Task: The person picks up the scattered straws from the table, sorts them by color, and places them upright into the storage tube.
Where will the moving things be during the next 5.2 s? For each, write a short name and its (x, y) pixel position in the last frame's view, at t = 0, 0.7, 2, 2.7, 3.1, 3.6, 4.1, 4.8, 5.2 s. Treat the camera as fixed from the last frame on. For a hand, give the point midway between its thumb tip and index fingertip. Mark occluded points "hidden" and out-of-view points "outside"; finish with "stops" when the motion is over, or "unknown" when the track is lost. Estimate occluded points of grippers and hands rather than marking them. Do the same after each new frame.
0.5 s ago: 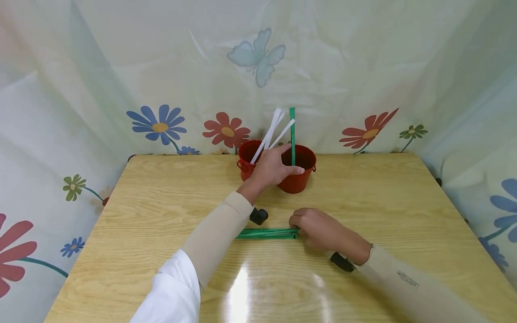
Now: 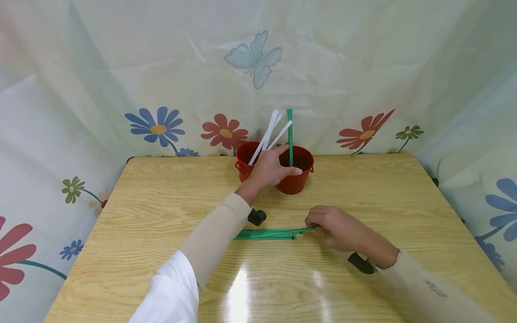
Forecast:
green wrapped straw: (281, 233) (304, 183) (302, 128) (294, 141) stops
green wrapped straw: (265, 231) (265, 231) (265, 231) (265, 231) (265, 231) (265, 231) (265, 239) (280, 231) (303, 166)
right hand: (325, 228) (323, 197) (313, 148) (305, 169) (291, 211) (283, 231) (295, 238) (316, 234) (316, 188)

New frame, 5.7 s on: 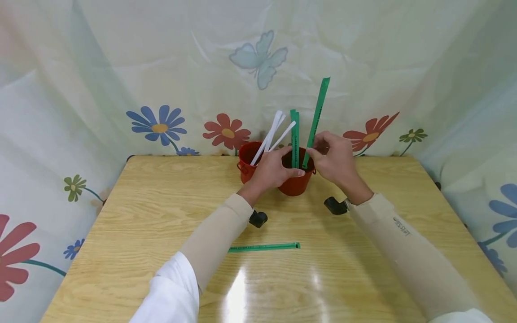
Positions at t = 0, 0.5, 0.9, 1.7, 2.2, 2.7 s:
green wrapped straw: (316, 123) (309, 127) (305, 129) (298, 140) stops
green wrapped straw: (262, 248) (262, 248) (262, 248) (262, 248) (262, 249) (258, 264)
right hand: (321, 148) (320, 152) (318, 152) (292, 214) (289, 250) (304, 258)

